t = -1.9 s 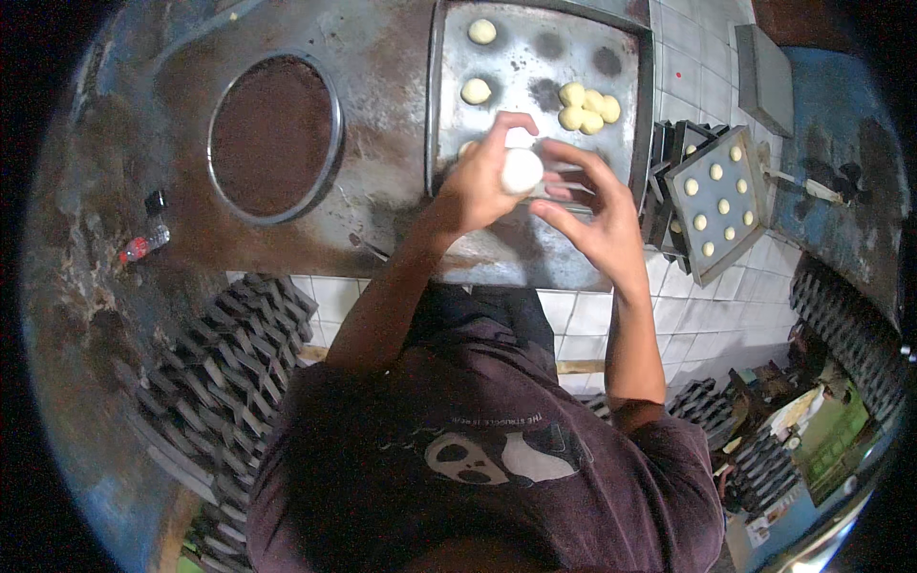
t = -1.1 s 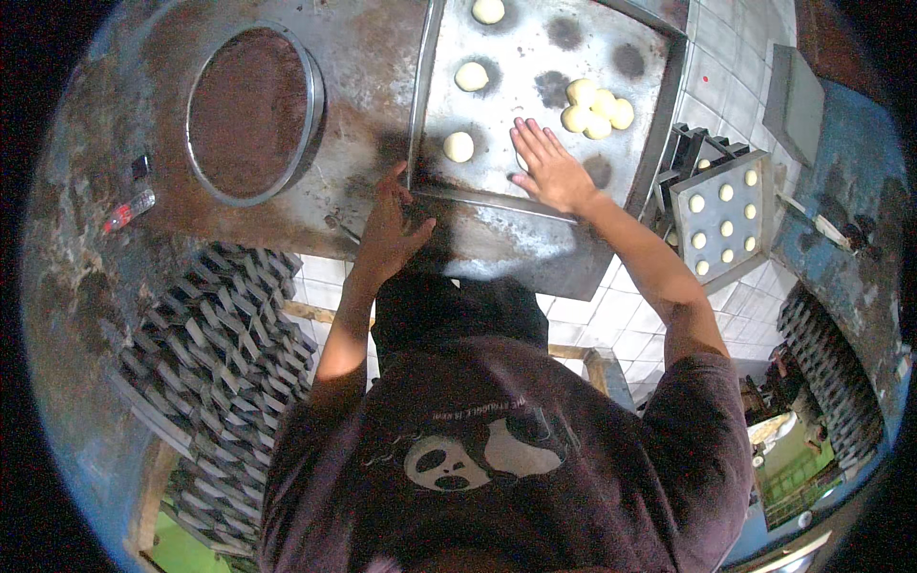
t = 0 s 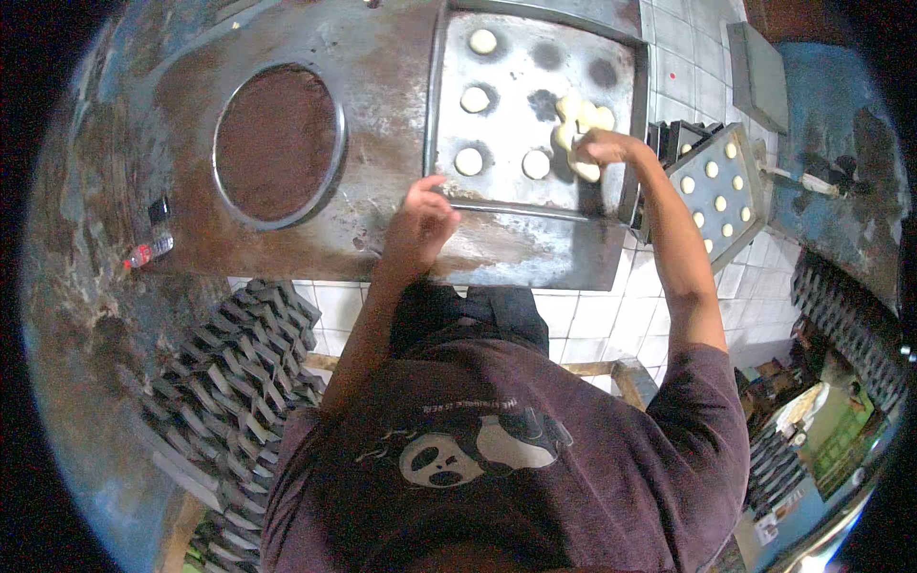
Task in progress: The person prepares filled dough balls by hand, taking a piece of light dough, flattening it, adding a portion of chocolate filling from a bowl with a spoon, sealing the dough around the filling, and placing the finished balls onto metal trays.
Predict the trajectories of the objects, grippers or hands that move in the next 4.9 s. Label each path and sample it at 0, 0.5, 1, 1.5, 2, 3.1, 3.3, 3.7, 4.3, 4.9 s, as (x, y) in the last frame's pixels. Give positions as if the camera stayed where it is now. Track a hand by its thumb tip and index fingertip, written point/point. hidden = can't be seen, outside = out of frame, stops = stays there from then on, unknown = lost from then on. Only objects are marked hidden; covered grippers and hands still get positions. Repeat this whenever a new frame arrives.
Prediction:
light dough ball: (585, 166) (384, 196) (520, 343) (569, 339) (291, 216) (260, 273) (243, 274) (236, 270) (239, 252) (254, 250)
light dough ball: (567, 138) (488, 133) (337, 144) (550, 97) stops
metal spoon: (380, 257) (380, 257) (380, 257) (380, 257) hidden (384, 247) (333, 207) (334, 185) (235, 252) (368, 243)
left hand: (456, 215)/(444, 181) (358, 143)/(409, 163) (241, 191)/(228, 158) (527, 120)/(526, 61) (262, 192)/(305, 204) (269, 273)/(260, 258) (251, 276)/(244, 268) (243, 273)/(241, 264) (251, 255)/(242, 244) (267, 257)/(261, 244)
right hand: (581, 160)/(587, 163) (398, 205)/(383, 171) (553, 395)/(553, 312) (572, 362)/(587, 319) (295, 247)/(318, 224) (393, 248)/(395, 235) (351, 217)/(348, 208) (348, 182)/(336, 174) (260, 251)/(238, 247) (363, 255)/(365, 236)

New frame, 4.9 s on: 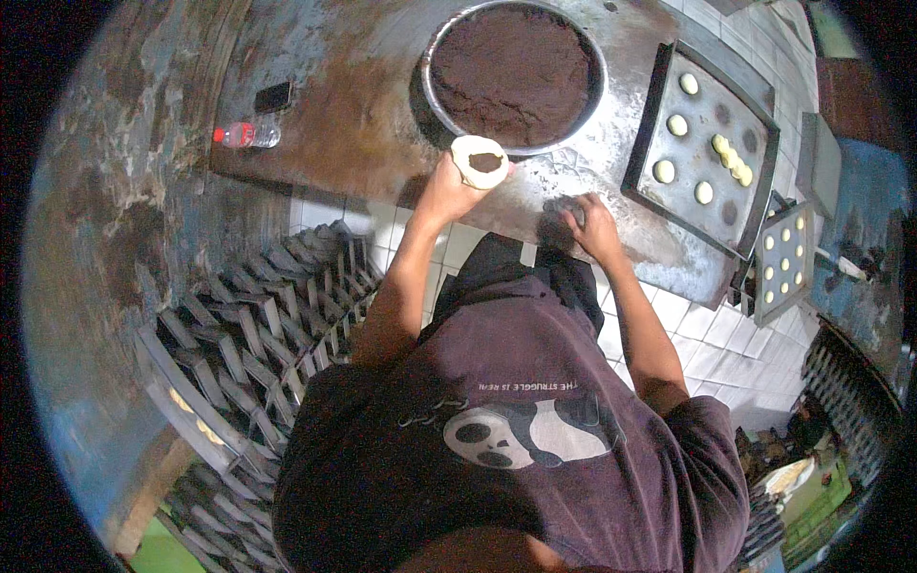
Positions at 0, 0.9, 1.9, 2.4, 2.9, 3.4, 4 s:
light dough ball: (480, 162) (557, 189) (793, 248) (761, 228) (744, 219) (730, 213) (730, 213)
light dough ball: (745, 176) (745, 176) (745, 176) (745, 176) (745, 176) (745, 172) (746, 220)
metal spoon: (567, 206) (579, 262) hidden hidden hidden hidden hidden
left hand: (512, 173)/(495, 158) (553, 163)/(569, 154) (827, 286)/(847, 222) (767, 237)/(775, 211) (676, 222)/(682, 171) (625, 238)/(621, 191) (689, 212)/(682, 194)
right hand: (564, 216)/(569, 198) (542, 220)/(556, 143) (808, 254)/(794, 218) (771, 238)/(776, 218) (716, 215)/(727, 195) (740, 190)/(742, 177) (748, 225)/(742, 216)

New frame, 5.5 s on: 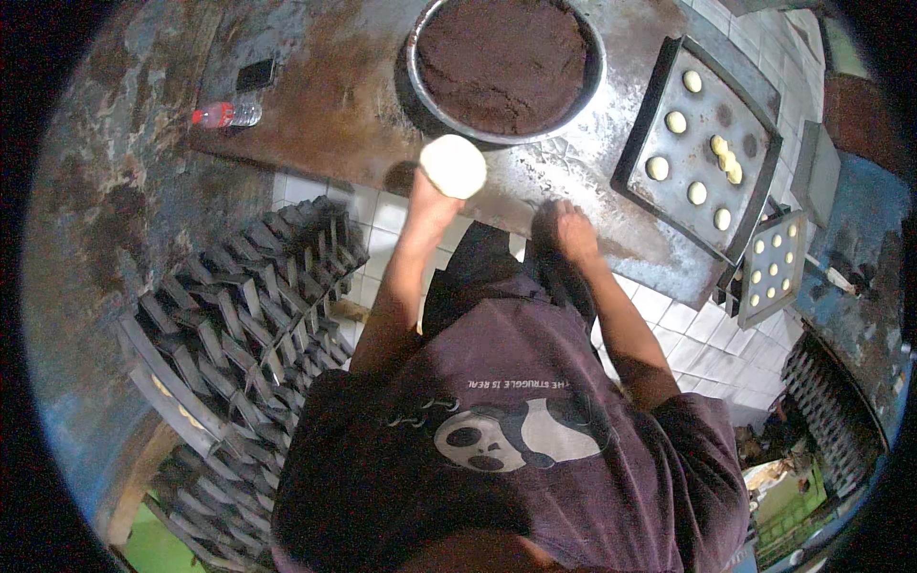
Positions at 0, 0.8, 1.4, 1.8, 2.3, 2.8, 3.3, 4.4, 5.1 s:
light dough ball: (453, 166) (419, 170) (449, 140) (464, 154) (499, 167) (518, 149) (559, 143) (736, 167) (729, 125)
metal spoon: (545, 206) (530, 123) (483, 140) (552, 187) stops
left hand: (468, 181)/(456, 149) (453, 177)/(439, 167) (472, 151)/(458, 130) (490, 167)/(477, 152) (515, 193)/(515, 157) (498, 146)/(515, 135) (556, 132)/(568, 132) (775, 190)/(784, 150) (683, 166)/(686, 112)
right hand: (558, 216)/(558, 201) (561, 134)/(543, 119) (522, 183)/(491, 146) (552, 200)/(560, 185) (519, 167)/(515, 147) (522, 179)/(522, 130) (565, 171)/(574, 118) (780, 208)/(777, 195) (701, 109)/(717, 93)

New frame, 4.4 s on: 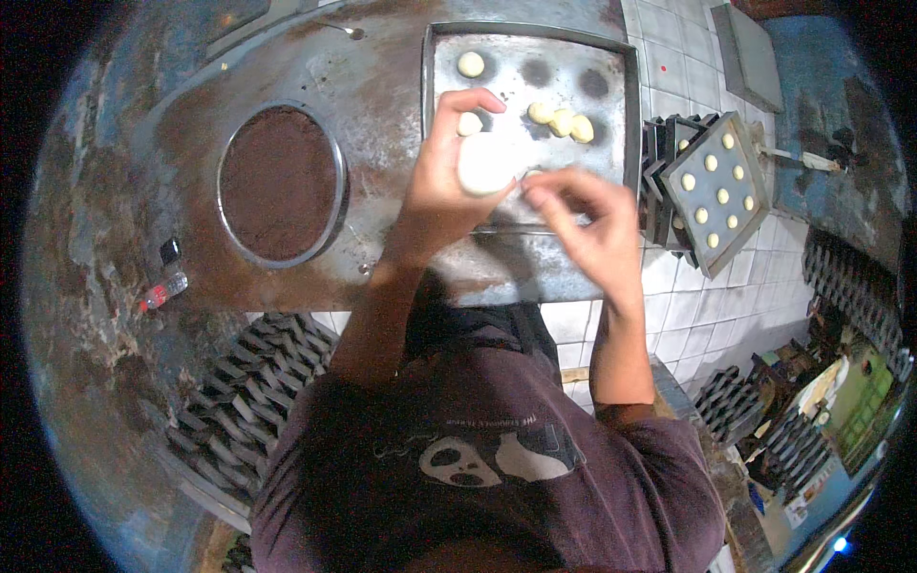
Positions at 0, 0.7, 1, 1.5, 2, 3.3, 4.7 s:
light dough ball: (487, 163) (521, 90) (530, 71) stops
light dough ball: (580, 129) (580, 129) (580, 129) (580, 129) (620, 173) (283, 311) (240, 311)
metal spoon: (370, 271) (370, 271) (370, 271) (370, 271) (370, 271) (387, 270) (273, 278)
left hand: (525, 171)/(503, 107) (481, 175)/(451, 118) (458, 223)/(425, 180) (457, 231)/(433, 186) (448, 222)/(429, 180) (317, 306)/(290, 275) (270, 301)/(259, 288)
right hand: (529, 199)/(529, 177) (509, 83)/(522, 52) (524, 47)/(529, 40) (560, 88)/(558, 73) (609, 175)/(615, 162) (344, 260)/(370, 255) (274, 295)/(257, 287)

